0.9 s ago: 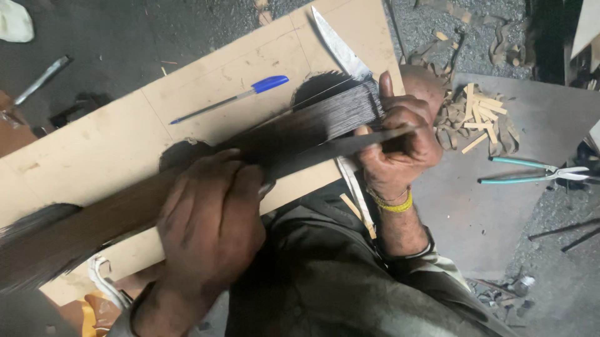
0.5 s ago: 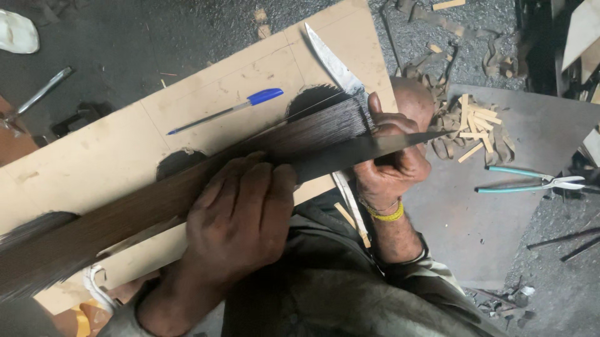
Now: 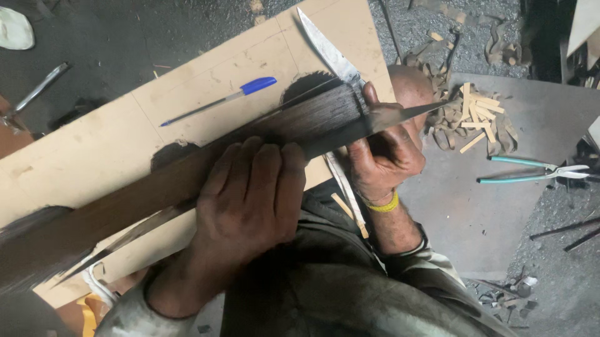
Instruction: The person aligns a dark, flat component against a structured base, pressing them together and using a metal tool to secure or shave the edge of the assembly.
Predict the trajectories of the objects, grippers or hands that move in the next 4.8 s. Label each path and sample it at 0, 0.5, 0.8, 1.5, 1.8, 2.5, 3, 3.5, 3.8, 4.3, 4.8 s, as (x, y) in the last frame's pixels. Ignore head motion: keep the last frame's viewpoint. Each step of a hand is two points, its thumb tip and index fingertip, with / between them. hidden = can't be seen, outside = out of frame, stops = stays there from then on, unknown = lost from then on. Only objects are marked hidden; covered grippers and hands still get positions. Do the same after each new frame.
long bundle of dark brown strips: (164, 187) (175, 171) (186, 166) (203, 163) (214, 163) (217, 162) (219, 163) (217, 167) (224, 169) (217, 168) (210, 177)
thin black strip with pointed ends: (258, 171) (252, 164) (235, 168) (226, 183) (235, 185) (233, 182) (233, 182) (229, 184) hidden hidden hidden
left hand: (288, 154)/(283, 144) (189, 196)/(173, 196) (152, 213)/(147, 213) (163, 201)/(159, 213) (180, 210)/(175, 228) (160, 208)/(166, 209) (172, 198)/(175, 192) (169, 231)/(163, 218) (162, 229)/(165, 221) (166, 221)/(161, 221) (181, 229)/(158, 234)
right hand: (354, 126)/(365, 113) (425, 114)/(440, 110) (395, 91)/(382, 91) (385, 115)/(376, 105) (382, 117)/(373, 103) (381, 116)/(372, 95) (384, 116)/(373, 88) (392, 106)/(381, 95) (392, 107)/(388, 101) (354, 133)/(352, 117) (345, 138)/(348, 134)

